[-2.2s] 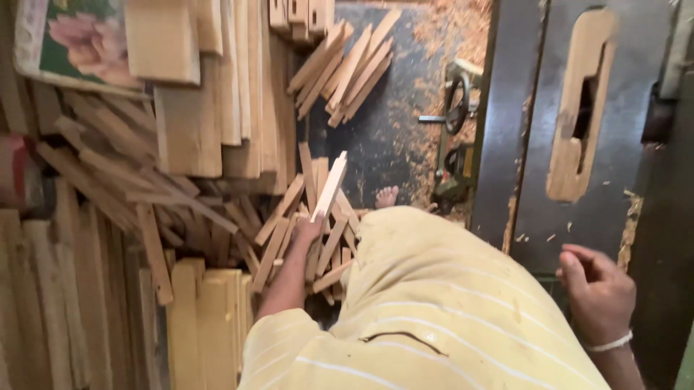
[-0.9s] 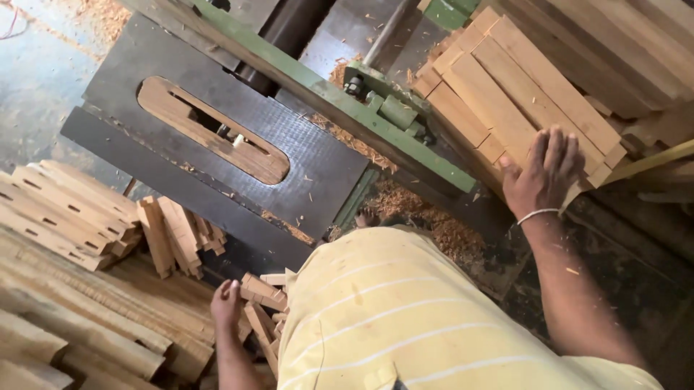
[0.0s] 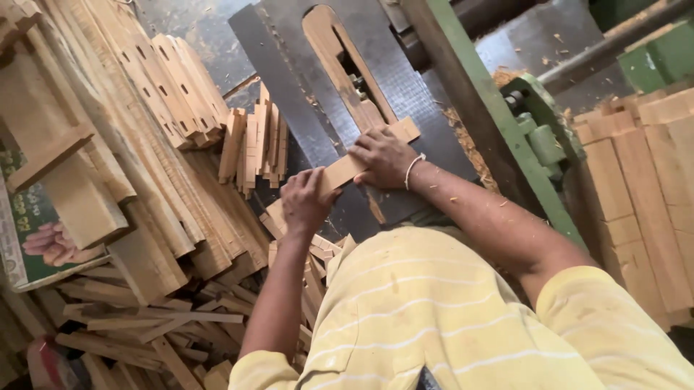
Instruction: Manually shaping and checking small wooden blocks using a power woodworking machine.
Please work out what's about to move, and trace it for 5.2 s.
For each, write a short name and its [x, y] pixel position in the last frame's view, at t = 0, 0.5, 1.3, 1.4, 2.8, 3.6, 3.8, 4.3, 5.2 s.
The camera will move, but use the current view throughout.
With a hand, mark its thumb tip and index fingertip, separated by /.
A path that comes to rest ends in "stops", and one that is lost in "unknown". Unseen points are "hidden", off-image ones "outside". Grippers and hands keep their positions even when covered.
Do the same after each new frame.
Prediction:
flat wooden block with pencil lines: [345, 169] [366, 146] [358, 106] [359, 105] [362, 92] [361, 88] [360, 88] [354, 90] [366, 93]
left hand: [340, 195]/[322, 168] [362, 171]/[345, 144] [349, 136]/[332, 110] [349, 135]/[332, 108] [347, 126]/[328, 99] [346, 121]/[327, 94] [346, 121]/[325, 95] [339, 123]/[319, 98] [350, 128]/[330, 101]
right hand: [359, 182]/[348, 152] [360, 137]/[374, 128] [347, 99]/[356, 88] [347, 98]/[357, 88] [348, 84]/[359, 81] [346, 80]/[358, 77] [345, 80]/[357, 77] [339, 84]/[351, 81] [347, 88]/[360, 84]

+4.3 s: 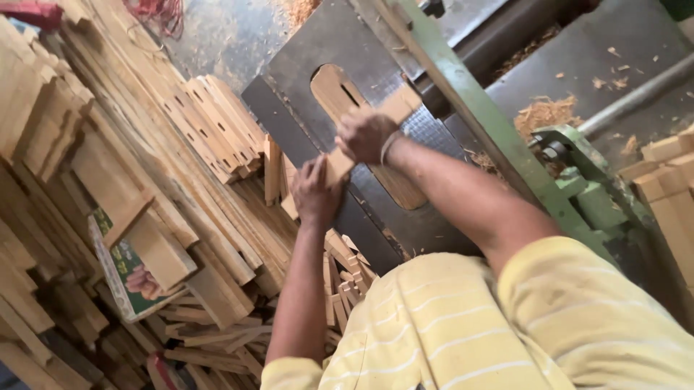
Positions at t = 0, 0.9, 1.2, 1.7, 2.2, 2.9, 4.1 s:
flat wooden block with pencil lines: [351, 151] [363, 151] [355, 143] [360, 184] [363, 170] [358, 158] [363, 188]
left hand: [347, 174]/[324, 154] [357, 177]/[335, 155] [356, 172]/[332, 153] [343, 221]/[318, 205] [347, 203]/[324, 185] [342, 192]/[316, 176] [347, 219]/[324, 200]
right hand: [339, 142]/[351, 136] [348, 142]/[361, 136] [339, 141]/[349, 135] [337, 204]/[323, 179] [349, 174]/[360, 152] [341, 157]/[354, 142] [350, 187]/[362, 172]

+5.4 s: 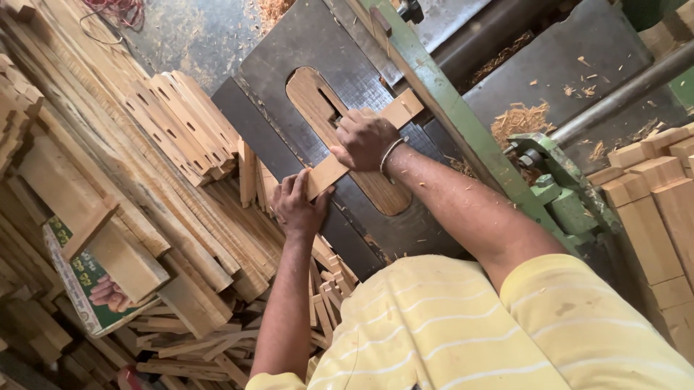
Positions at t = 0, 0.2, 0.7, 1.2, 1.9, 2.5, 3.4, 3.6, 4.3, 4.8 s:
flat wooden block with pencil lines: [349, 154] [347, 150] [345, 145] [338, 142] [315, 242] [296, 301] hidden hidden hidden hidden
reddish wooden block with tenon ends: hidden hidden hidden hidden hidden hidden outside outside [383, 244] [383, 244]
left hand: [332, 189]/[307, 170] [329, 187]/[304, 168] [328, 182]/[301, 164] [322, 178]/[295, 161] [311, 270]/[286, 254] [306, 325]/[300, 326] [304, 262]/[289, 258] [307, 263]/[293, 260] [347, 313]/[313, 306] [346, 266]/[345, 247]
right hand: [333, 152]/[349, 139] [332, 150]/[347, 137] [329, 145]/[343, 132] [322, 143]/[336, 129] [303, 239]/[311, 224] [372, 266]/[372, 252] outside outside [389, 264]/[386, 231] [375, 254]/[372, 230]

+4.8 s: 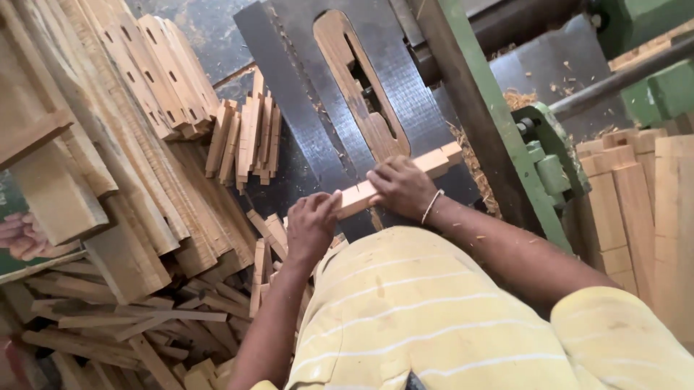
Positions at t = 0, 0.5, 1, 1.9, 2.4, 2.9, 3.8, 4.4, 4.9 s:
reddish wooden block with tenon ends: [376, 190] [357, 132] [359, 118] [356, 102] [371, 142] [370, 127] [366, 104] [357, 130] [354, 115]
left hand: [334, 211]/[336, 192] [345, 159]/[321, 135] [344, 145]/[325, 120] [339, 135]/[317, 110] [347, 172]/[327, 150] [351, 153]/[333, 129] [340, 132]/[317, 109] [343, 147]/[319, 124] [343, 143]/[321, 119]
right hand: [369, 196]/[369, 172] [352, 124]/[368, 113] [352, 106]/[369, 101] [344, 90]/[358, 84] [354, 132]/[367, 122] [359, 116]/[372, 108] [350, 99]/[362, 94] [353, 109]/[365, 106] [350, 97]/[366, 96]

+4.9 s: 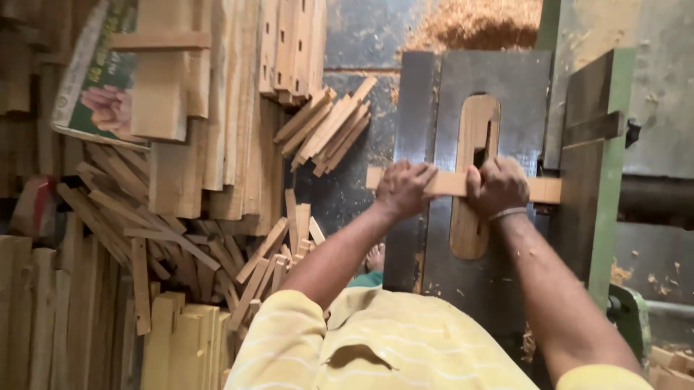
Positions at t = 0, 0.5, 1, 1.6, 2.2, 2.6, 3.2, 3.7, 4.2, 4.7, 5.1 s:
reddish wooden block with tenon ends: [464, 185] [456, 158] [447, 198] [455, 183] [460, 173] [462, 162] [449, 200] [453, 187] [457, 172] [448, 219] [461, 201]
left hand: [440, 201]/[433, 171] [439, 186]/[435, 156] [423, 216]/[418, 173] [427, 197]/[421, 169] [432, 188]/[422, 160] [438, 178]/[425, 148] [431, 214]/[425, 185] [434, 202]/[430, 173] [438, 185]/[434, 157] [422, 219]/[420, 198] [435, 212]/[430, 181]
right hand: [474, 170]/[486, 177] [457, 148]/[471, 146] [440, 207]/[454, 179] [468, 166]/[484, 171] [470, 155]/[486, 160] [467, 147]/[485, 150] [462, 185]/[475, 190] [466, 172]/[479, 174] [468, 157]/[479, 160] [458, 199]/[470, 196] [468, 185]/[482, 194]

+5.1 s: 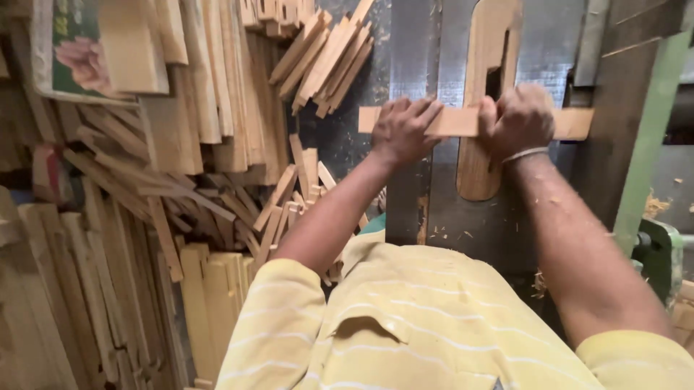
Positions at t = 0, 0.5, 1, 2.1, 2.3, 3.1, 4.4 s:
reddish wooden block with tenon ends: [475, 122] [474, 88] [296, 116] [380, 45] stops
pale wooden block with pencil lines: outside outside outside [460, 169] [460, 140] [485, 111] [482, 102]
left hand: [443, 138]/[436, 100] [436, 116]/[427, 79] [299, 153]/[287, 147] [449, 199]/[442, 150] [442, 161]/[435, 124] [469, 130]/[465, 91] [464, 127]/[457, 87]
right hand: [484, 102]/[502, 111] [486, 76]/[498, 76] [546, 246]/[558, 241] [455, 184]/[461, 155] [455, 158]/[475, 128] [510, 89]/[523, 96] [505, 79]/[517, 82]

